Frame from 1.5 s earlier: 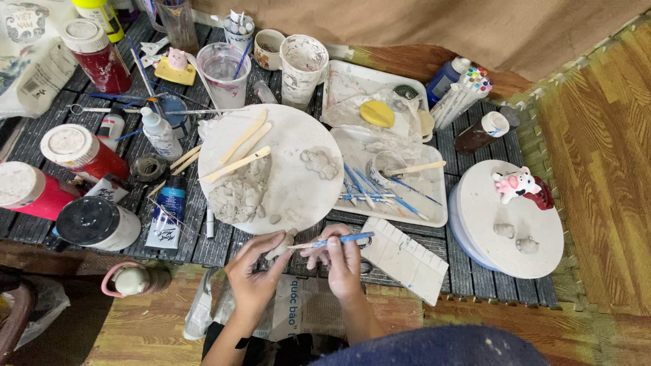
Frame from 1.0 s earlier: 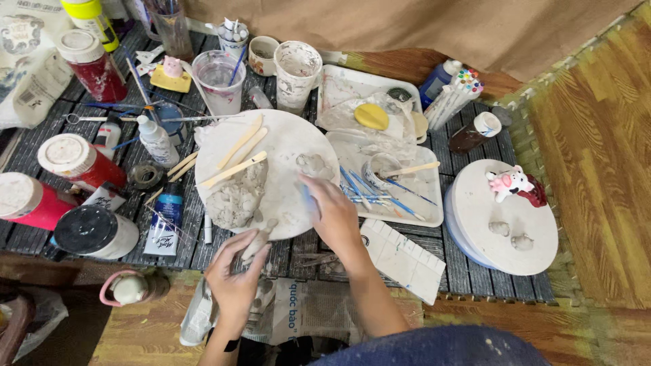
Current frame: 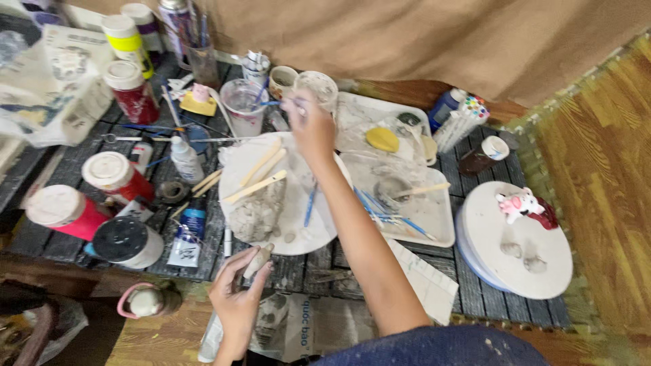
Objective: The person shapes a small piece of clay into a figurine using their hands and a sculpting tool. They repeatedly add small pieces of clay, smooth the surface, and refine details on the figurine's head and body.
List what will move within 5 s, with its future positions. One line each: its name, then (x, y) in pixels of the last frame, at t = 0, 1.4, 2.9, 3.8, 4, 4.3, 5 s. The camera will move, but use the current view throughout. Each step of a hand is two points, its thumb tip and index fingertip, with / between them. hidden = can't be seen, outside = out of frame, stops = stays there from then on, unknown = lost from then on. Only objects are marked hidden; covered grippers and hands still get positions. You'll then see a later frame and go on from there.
grey clay figurine: (257, 262) (277, 261) (264, 253) (280, 262) stops
thin dark blue paintbrush: (279, 103) (339, 238) (295, 200) stops
left hand: (267, 268)/(255, 252) (287, 266)/(277, 252) (270, 262)/(260, 245) (284, 270)/(279, 251) stops
right hand: (291, 107)/(295, 102) (372, 225)/(362, 228) (305, 251)/(314, 215) (294, 253)/(294, 244) (294, 252)/(292, 242) (295, 250)/(294, 244) (292, 254)/(293, 248)

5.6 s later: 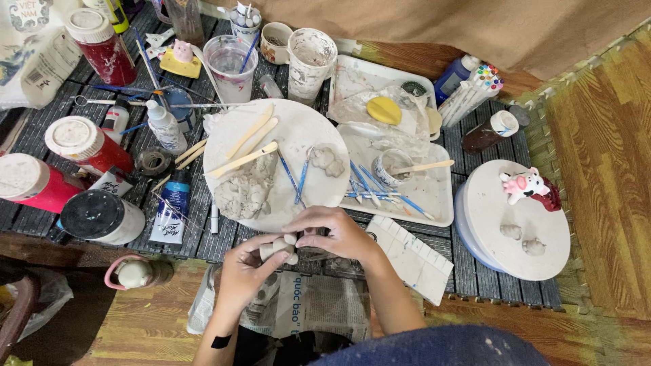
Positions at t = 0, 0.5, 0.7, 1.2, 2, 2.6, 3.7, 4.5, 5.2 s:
grey clay figurine: (278, 249) (285, 253) (285, 254) (288, 250) (288, 245) (290, 247) (288, 245) (297, 249) (317, 243)
left hand: (283, 256)/(282, 237) (288, 259)/(290, 242) (290, 259)/(292, 241) (298, 258)/(293, 236) (294, 253)/(291, 231) (294, 255)/(293, 235) (292, 251)/(289, 234) (307, 254)/(298, 236) (314, 258)/(296, 225)
right hand: (301, 244)/(290, 229) (303, 255)/(294, 238) (303, 255)/(295, 239) (308, 241)/(302, 232) (308, 244)/(306, 232) (307, 244)/(308, 235) (328, 239)/(304, 225) (308, 240)/(306, 230) (323, 249)/(323, 244)

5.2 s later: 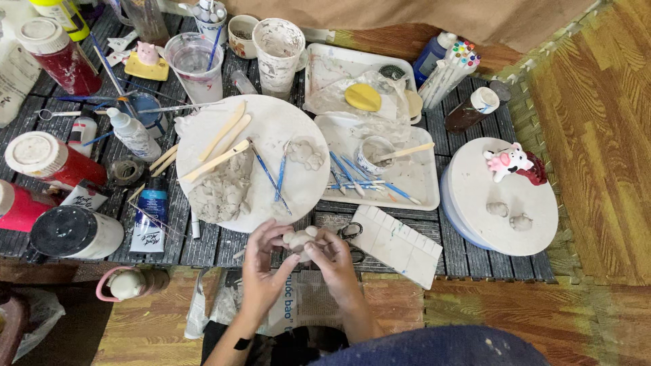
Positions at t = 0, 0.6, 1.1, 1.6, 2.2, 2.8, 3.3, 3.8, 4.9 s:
left hand: (296, 257)/(275, 225) (287, 262)/(277, 227) (287, 266)/(260, 225) (290, 270)/(275, 234) (295, 263)/(292, 242) (286, 248)/(285, 247) (278, 247)/(279, 238) (272, 242)/(282, 237) (283, 246)/(286, 235)

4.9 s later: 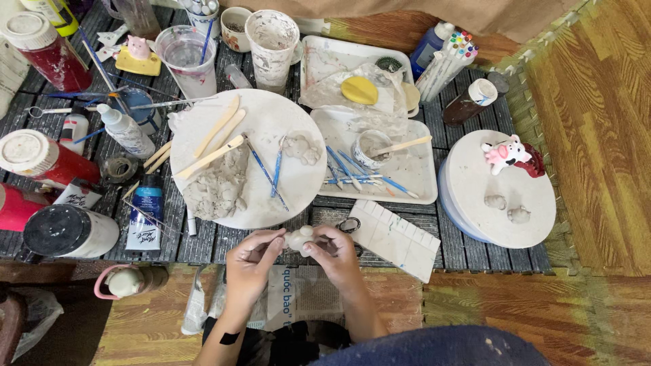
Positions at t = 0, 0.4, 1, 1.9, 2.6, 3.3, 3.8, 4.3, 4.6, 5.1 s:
grey clay figurine: (298, 239) (301, 238) (303, 236) (299, 235) (280, 228) (277, 234) (270, 230) (227, 230) (231, 231) (238, 240)
small grey clay ball: (241, 204) (241, 204) (241, 204) (241, 204) (241, 204) (241, 204) (241, 204) (233, 195) (228, 189) (245, 228)
left hand: (280, 242)/(283, 231) (281, 247)/(285, 230) (284, 247)/(267, 219) (292, 246)/(287, 231) (277, 240)/(279, 224) (280, 246)/(270, 224) (275, 244)/(266, 222) (235, 241)/(211, 212) (237, 246)/(198, 216) (246, 244)/(241, 226)
right hand: (305, 246)/(305, 236) (309, 245)/(309, 235) (311, 243)/(311, 233) (304, 241)/(303, 235) (311, 227)/(303, 219) (285, 238)/(283, 224) (302, 219)/(299, 207) (213, 191)/(214, 174) (226, 187)/(222, 169) (250, 228)/(245, 222)

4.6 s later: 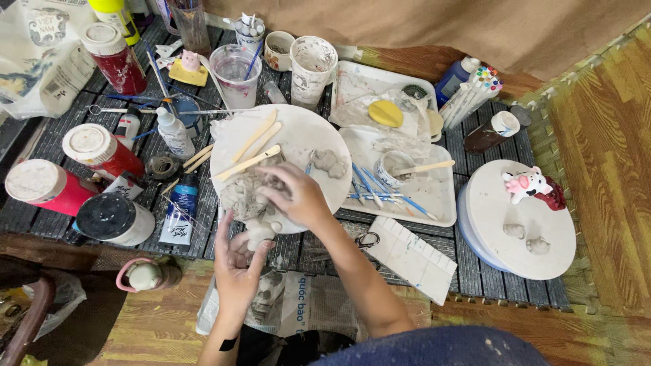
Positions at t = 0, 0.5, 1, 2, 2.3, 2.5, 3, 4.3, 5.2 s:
grey clay figurine: (261, 232) (267, 241) (268, 242) (290, 260) (292, 261) (291, 256) (293, 254) (293, 252) (289, 249)
small grey clay ball: (261, 193) (274, 231) (274, 230) (298, 250) (299, 252) (299, 249) (303, 246) (301, 241) (294, 237)
left hand: (265, 246)/(233, 215) (273, 246)/(269, 229) (274, 245)/(270, 229) (287, 264)/(293, 246) (289, 265)/(295, 249) (295, 263)/(297, 243) (302, 261)/(297, 238) (300, 258)/(284, 223) (292, 254)/(278, 221)
right hand: (262, 190)/(259, 174) (280, 230)/(276, 224) (283, 227)/(278, 222) (305, 258)/(291, 243) (314, 253)/(291, 244) (314, 245)/(303, 229) (312, 246)/(308, 232) (327, 244)/(307, 232) (321, 255)/(303, 229)

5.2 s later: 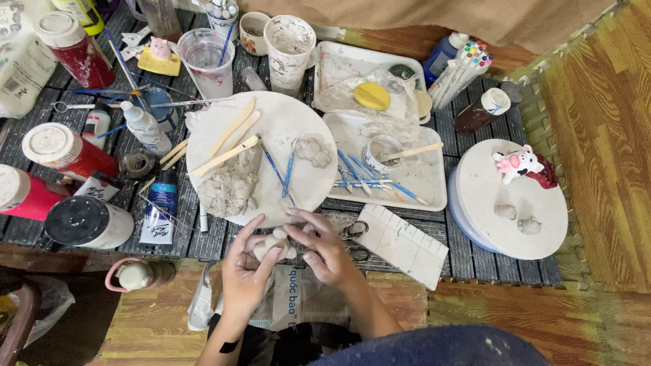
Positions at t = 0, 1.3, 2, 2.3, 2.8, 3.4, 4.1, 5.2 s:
grey clay figurine: (274, 246) (280, 251) (296, 237) (297, 240) (293, 235) (293, 233) (290, 235) (246, 236)
thin dark blue paintbrush: (277, 171) (277, 171) (277, 171) (277, 171) (277, 171) (277, 171) (277, 171) (284, 140)
left hand: (278, 250)/(262, 217) (288, 256)/(266, 220) (289, 254)/(273, 224) (284, 247)/(282, 232) (278, 239)/(271, 216) (277, 236)/(280, 227) (289, 250)/(290, 231) (245, 242)/(249, 225)
right hand: (306, 251)/(287, 225) (322, 240)/(285, 235) (304, 247)/(304, 229) (305, 245)/(303, 232) (297, 245)/(297, 228) (296, 242)/(296, 225) (296, 245)/(299, 223) (285, 148)/(281, 139)

